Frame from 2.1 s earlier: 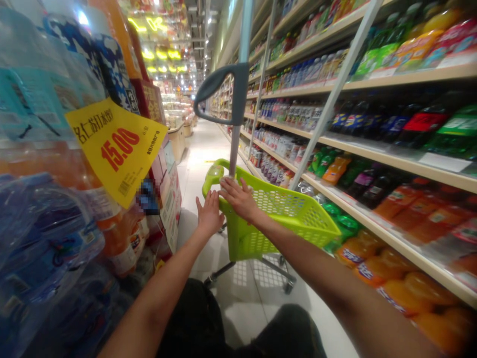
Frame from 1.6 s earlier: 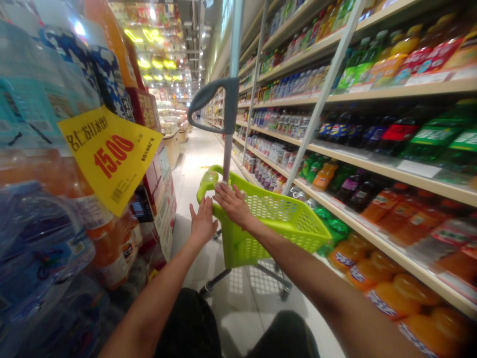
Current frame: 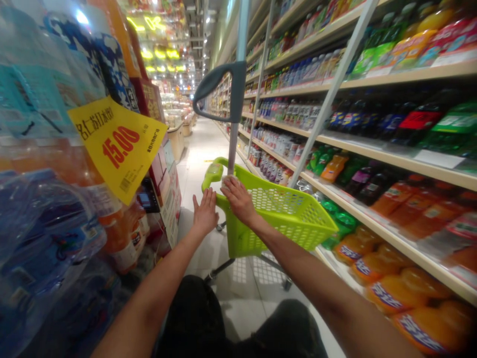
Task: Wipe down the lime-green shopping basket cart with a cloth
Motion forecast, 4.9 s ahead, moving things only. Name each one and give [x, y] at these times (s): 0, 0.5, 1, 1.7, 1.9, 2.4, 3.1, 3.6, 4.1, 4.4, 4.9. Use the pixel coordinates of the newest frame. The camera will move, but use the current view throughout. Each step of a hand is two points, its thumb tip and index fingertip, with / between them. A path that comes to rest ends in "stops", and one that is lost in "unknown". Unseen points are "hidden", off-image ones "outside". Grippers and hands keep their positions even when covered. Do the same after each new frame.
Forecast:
small white cloth: [227, 182] [228, 198] [233, 203] [226, 240] [227, 241] [231, 200] [221, 233] [227, 208] [227, 202] [230, 230] [231, 218]
left hand: [216, 213]/[216, 193] [215, 214]/[216, 194] [231, 224]/[230, 216] [226, 229]/[231, 237] [223, 230]/[230, 244] [217, 230]/[214, 224] [219, 244]/[215, 230] [217, 236]/[216, 218] [220, 236]/[219, 216] [220, 241]/[220, 222] [221, 241]/[222, 222]
right hand: [229, 198]/[219, 192] [230, 209]/[222, 204] [236, 215]/[231, 201] [225, 249]/[223, 230] [225, 246]/[223, 230] [234, 214]/[224, 206] [229, 237]/[221, 233] [228, 222]/[219, 217] [230, 219]/[221, 212] [235, 240]/[226, 235] [234, 231]/[225, 224]

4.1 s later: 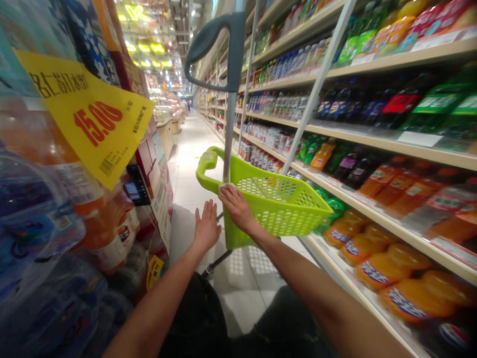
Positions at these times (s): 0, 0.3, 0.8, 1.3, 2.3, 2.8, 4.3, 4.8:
small white cloth: [224, 188] [228, 219] [229, 206] [235, 188] [230, 218] [224, 205] [228, 212] [229, 213]
right hand: [228, 205]/[218, 199] [234, 229]/[224, 225] [232, 219]/[222, 213] [236, 204]/[226, 195] [232, 228]/[223, 225] [227, 219]/[219, 214] [233, 227]/[223, 222] [234, 225]/[224, 220]

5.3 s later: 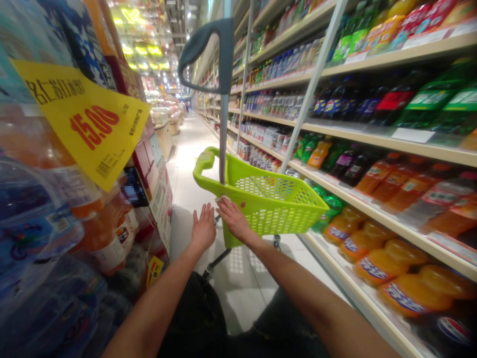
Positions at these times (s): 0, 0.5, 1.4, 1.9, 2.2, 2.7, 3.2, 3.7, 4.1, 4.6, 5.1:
lime-green shopping basket cart: [258, 201] [258, 201] [254, 193] [255, 187] [255, 182] [260, 177] [262, 179] [265, 177] [256, 184] stops
small white cloth: [221, 201] [232, 182] [238, 187] [252, 186] [253, 183] [264, 178] [275, 178] [281, 181] [284, 181] [300, 181] [277, 175]
left hand: [212, 227]/[213, 208] [212, 209]/[211, 189] [221, 194]/[220, 180] [225, 194]/[223, 177] [236, 195]/[234, 178] [243, 189]/[243, 177] [245, 184]/[243, 173] [257, 186]/[251, 173] [244, 184]/[238, 170] [252, 189]/[248, 173] [245, 193]/[244, 173]
right hand: [224, 216]/[215, 210] [232, 202]/[223, 193] [242, 198]/[233, 189] [252, 197]/[246, 187] [250, 193]/[247, 183] [262, 188]/[256, 177] [280, 192]/[273, 178] [283, 195]/[276, 180] [285, 196]/[278, 178] [301, 199]/[294, 181] [281, 193]/[272, 177]

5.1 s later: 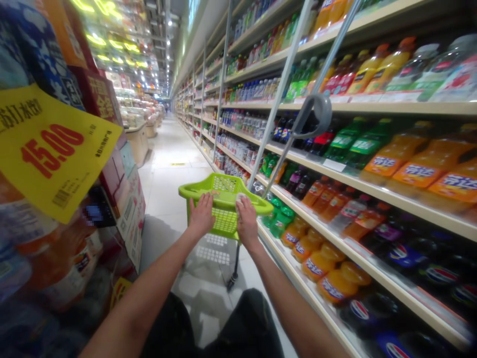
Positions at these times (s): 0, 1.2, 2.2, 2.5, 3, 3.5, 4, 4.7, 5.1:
small white cloth: [240, 200] [221, 199] [212, 200] [210, 200] [202, 197] [194, 195] [199, 196] [223, 201] [214, 198]
left hand: [213, 215]/[213, 196] [213, 213]/[218, 193] [209, 205]/[215, 196] [205, 207]/[212, 198] [199, 206]/[206, 195] [191, 204]/[198, 193] [196, 204]/[203, 194] [219, 208]/[225, 200] [209, 205]/[216, 195]
right hand: [243, 215]/[236, 201] [220, 209]/[222, 191] [239, 215]/[236, 201] [238, 216]/[236, 201] [238, 216]/[236, 202] [240, 217]/[237, 201] [241, 219]/[237, 203] stops

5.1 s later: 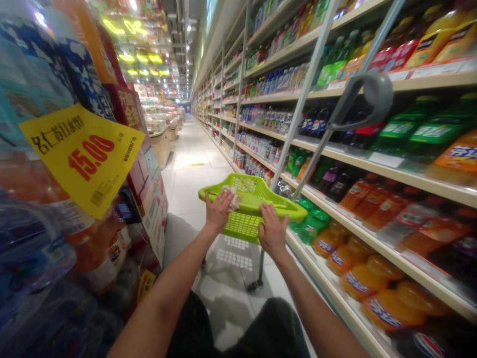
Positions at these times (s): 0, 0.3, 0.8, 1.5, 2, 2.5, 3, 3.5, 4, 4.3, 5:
lime-green shopping basket cart: [245, 208] [244, 209] [241, 207] [242, 208] [244, 204] [241, 207] [236, 209] [237, 209] [237, 210] [235, 210] [232, 209]
small white cloth: [232, 198] [247, 204] [251, 205] [245, 199] [245, 199] [284, 207] [290, 208] [273, 210] [265, 208] [281, 210] [264, 206]
left hand: [227, 205]/[234, 195] [241, 211]/[250, 203] [246, 211]/[252, 199] [231, 210]/[229, 196] [230, 205]/[228, 195] [226, 205]/[224, 194] [219, 206]/[218, 196] [221, 207]/[219, 196] [224, 208]/[221, 197] [225, 210]/[221, 198] [220, 209]/[219, 197]
right hand: [262, 223]/[258, 206] [260, 224]/[257, 205] [253, 216]/[252, 199] [249, 214]/[240, 203] [250, 218]/[239, 208] [286, 223]/[276, 208] [294, 219]/[287, 206] [279, 223]/[271, 209] [269, 224]/[260, 209] [280, 225]/[275, 208] [263, 222]/[256, 206]

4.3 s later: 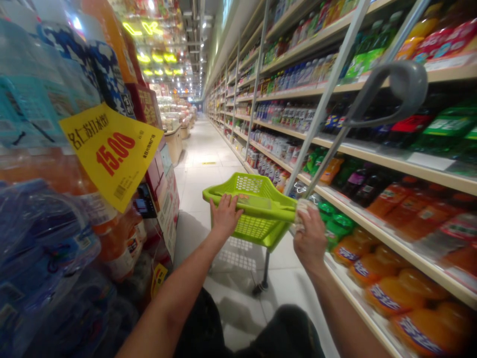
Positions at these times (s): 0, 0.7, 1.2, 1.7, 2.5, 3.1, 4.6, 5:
small white cloth: [303, 212] [284, 207] [265, 202] [248, 199] [235, 198] [237, 198] [279, 202] [311, 206]
left hand: [241, 209]/[237, 196] [236, 207]/[235, 195] [236, 207]/[234, 194] [224, 209]/[225, 192] [212, 211]/[214, 195] [211, 210]/[216, 194] [248, 219]/[254, 201] [253, 220]/[260, 203]
right hand: [302, 227]/[296, 210] [282, 224]/[275, 206] [268, 221]/[259, 206] [252, 218]/[242, 207] [233, 212]/[226, 203] [236, 213]/[229, 204] [283, 223]/[275, 206] [308, 221]/[305, 204]

